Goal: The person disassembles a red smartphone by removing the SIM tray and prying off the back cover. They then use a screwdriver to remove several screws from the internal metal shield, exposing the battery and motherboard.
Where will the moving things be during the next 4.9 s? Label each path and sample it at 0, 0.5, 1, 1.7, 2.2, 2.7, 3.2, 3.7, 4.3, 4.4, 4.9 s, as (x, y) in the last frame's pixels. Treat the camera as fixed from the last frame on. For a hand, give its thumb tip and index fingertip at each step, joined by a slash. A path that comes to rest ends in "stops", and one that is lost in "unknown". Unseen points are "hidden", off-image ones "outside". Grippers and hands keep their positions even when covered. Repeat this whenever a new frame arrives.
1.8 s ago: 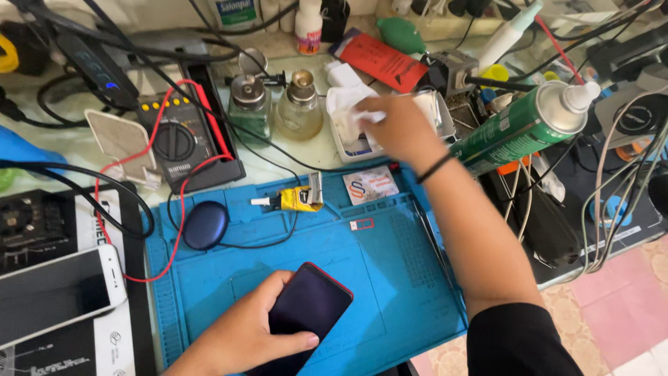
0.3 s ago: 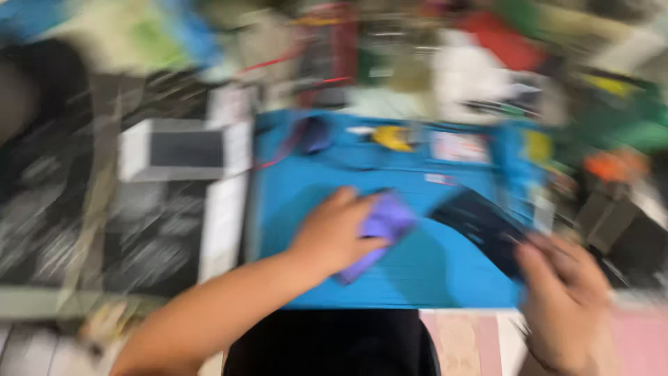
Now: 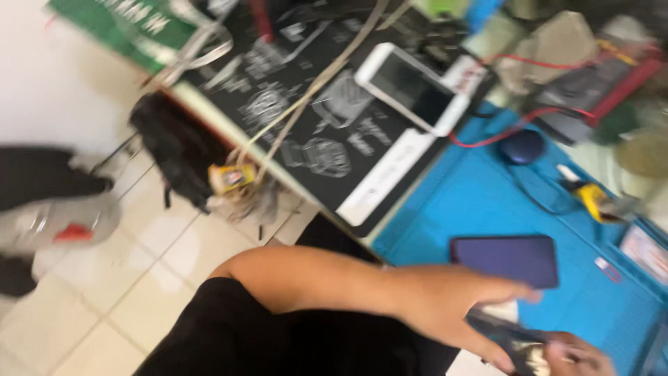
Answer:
dark plastic wrapper: (511, 339) (227, 183) (260, 174) hidden hidden hidden hidden hidden hidden hidden hidden
left hand: (500, 355)/(524, 305) (221, 199)/(223, 188) (263, 184)/(258, 179) (286, 174)/(286, 154) (280, 182)/(282, 173) (282, 180)/(278, 163) (265, 178)/(265, 164) (259, 178)/(248, 158) (448, 310)/(478, 263) (455, 306)/(494, 255) (452, 297)/(481, 258)
right hand: (542, 326)/(538, 318) (492, 314)/(477, 295) (500, 326)/(489, 310) (454, 326)/(445, 309) (451, 319)/(439, 304) (453, 317)/(438, 302) (456, 317)/(441, 303) (573, 351)/(550, 330) outside outside (654, 240)/outside

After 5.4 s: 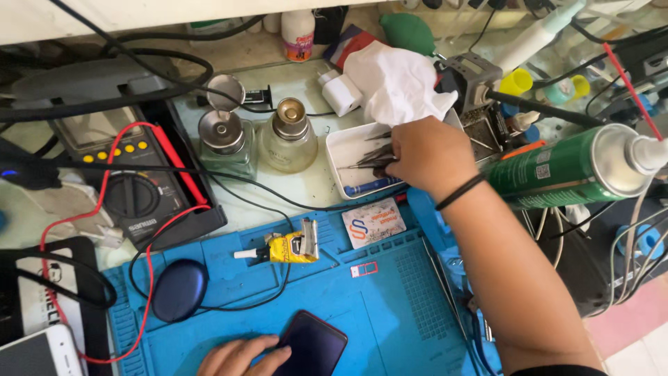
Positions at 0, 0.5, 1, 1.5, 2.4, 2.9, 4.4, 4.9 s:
red smartphone: (306, 353) (306, 353) (306, 353) (306, 353) (306, 353) (306, 353) (290, 353) (216, 310)
thin metal pry pick: hidden hidden hidden hidden hidden hidden (345, 233) outside
blue precision screwdriver: (371, 186) (362, 160) (363, 178) stops
left hand: (271, 363)/(283, 348) (278, 371)/(289, 358) (278, 365)/(288, 356) (276, 367)/(284, 354) (282, 364)/(289, 349) (281, 366)/(291, 348) (309, 341)/(280, 311) (251, 282)/(166, 262)
right hand: (389, 171)/(402, 158) (395, 172)/(397, 157) (437, 156)/(432, 153) (354, 168)/(351, 155) (427, 164)/(429, 154) (444, 129)/(450, 125) (361, 227)/(359, 217) outside

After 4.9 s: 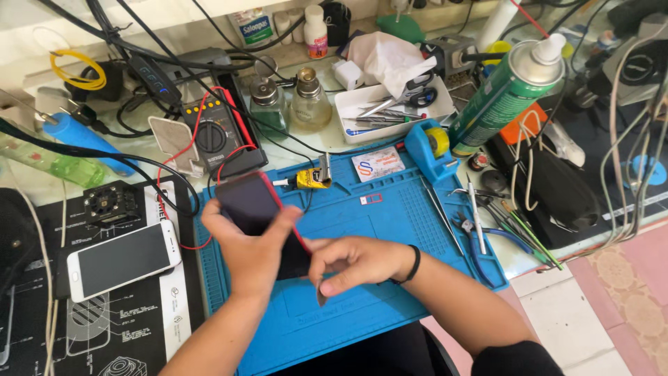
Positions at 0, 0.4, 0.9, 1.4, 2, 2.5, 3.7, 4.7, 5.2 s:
red smartphone: (263, 222) (261, 233) (289, 262) (290, 305) (309, 275) (322, 268) (318, 264) (274, 255) (277, 232)
thin metal pry pick: (320, 294) (311, 257) (318, 294) hidden hidden hidden (414, 98) (328, 294) (321, 295)
left hand: (287, 209)/(231, 197) (243, 216)/(258, 194) (300, 248)/(293, 230) (309, 303)/(302, 284) (322, 262)/(318, 247) (333, 252)/(329, 238) (332, 249)/(328, 234) (287, 240)/(256, 206) (300, 254)/(301, 222)
right hand: (325, 293)/(320, 292) (317, 252)/(314, 252) (323, 297)/(326, 291) (357, 279)/(366, 275) (437, 113)/(428, 106) (443, 109)/(432, 111) (419, 98)/(424, 95) (336, 291)/(333, 284) (330, 299)/(330, 289)

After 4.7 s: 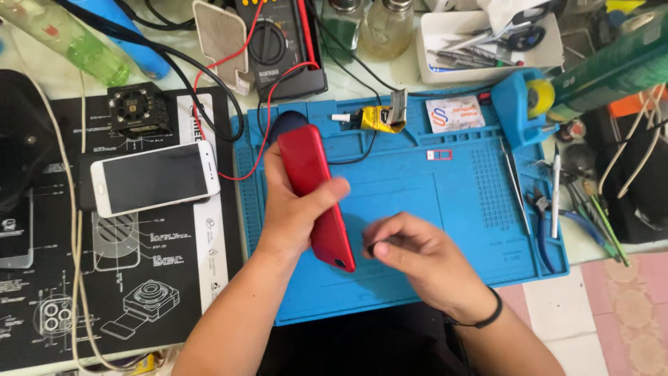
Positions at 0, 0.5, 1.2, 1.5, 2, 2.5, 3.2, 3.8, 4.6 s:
red smartphone: (316, 198) (328, 174) (301, 199) (299, 202) (299, 205) (298, 207) (305, 214) (295, 230) (298, 222)
thin metal pry pick: (373, 249) (365, 248) (386, 255) (396, 259) (399, 260) (393, 253) (394, 255) (386, 267) (391, 261)
left hand: (338, 185)/(302, 140) (356, 202)/(357, 166) (339, 248)/(337, 205) (345, 252)/(340, 221) (344, 255)/(341, 224) (346, 252)/(344, 212) (351, 260)/(348, 222) (344, 277)/(343, 236) (353, 266)/(354, 237)
right hand: (382, 246)/(378, 238) (374, 254)/(376, 244) (393, 265)/(393, 240) (394, 267)/(394, 248) (393, 266)/(394, 254) (394, 253)/(400, 248) (398, 261)/(407, 251) (394, 278)/(402, 266) (393, 264)/(402, 260)

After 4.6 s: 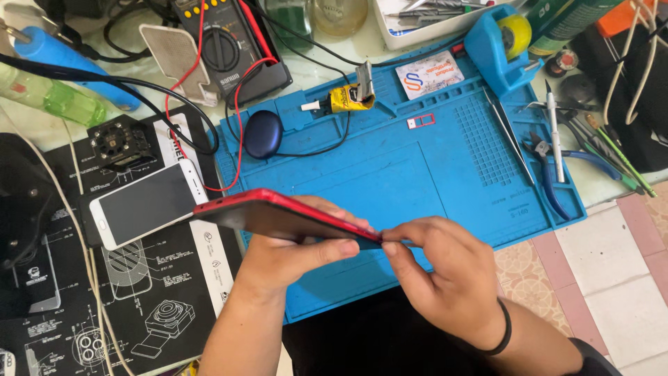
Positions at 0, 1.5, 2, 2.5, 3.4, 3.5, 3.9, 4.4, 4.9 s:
red smartphone: (286, 218) (252, 268) outside outside outside (305, 371) outside (314, 359) (304, 291)
thin metal pry pick: (384, 238) hidden (442, 326) (449, 349) (436, 309) (437, 303) (434, 299) (431, 295) (428, 290)
left hand: (350, 251)/(344, 222) (351, 321)/(310, 268) outside/(341, 363) outside (403, 356)/(386, 330) (402, 338)/(382, 320) (408, 327)/(378, 318) (404, 318)/(375, 306) (394, 299)/(385, 280)
right hand: (388, 241)/(394, 236) (407, 304)/(411, 286) (456, 331)/(473, 312) (437, 356)/(458, 346) (442, 309)/(445, 296) (438, 302)/(445, 290) (423, 290)/(445, 293) (430, 296)/(450, 299) (427, 294)/(431, 284)

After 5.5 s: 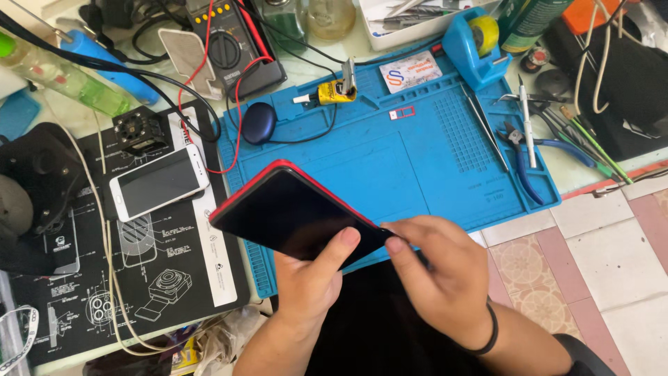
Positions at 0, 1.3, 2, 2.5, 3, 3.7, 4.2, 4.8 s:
red smartphone: (297, 214) (311, 206) (322, 207) (329, 211) (336, 213) (365, 214) (378, 188) (410, 200)
thin metal pry pick: (388, 231) (403, 201) (403, 201) (403, 201) (403, 201) hidden hidden hidden
left hand: (352, 234)/(338, 207) (355, 230)/(323, 196) (359, 235)/(328, 194) (368, 243)/(339, 197) (380, 246)/(356, 198) (380, 254)/(379, 196) (365, 228)/(338, 199) (392, 235)/(355, 229)
right hand: (397, 239)/(394, 227) (380, 251)/(379, 225) (396, 258)/(385, 236) (397, 265)/(389, 247) (398, 262)/(393, 236) (400, 240)/(399, 157) (423, 200)/(437, 141) (454, 208)/(480, 158)

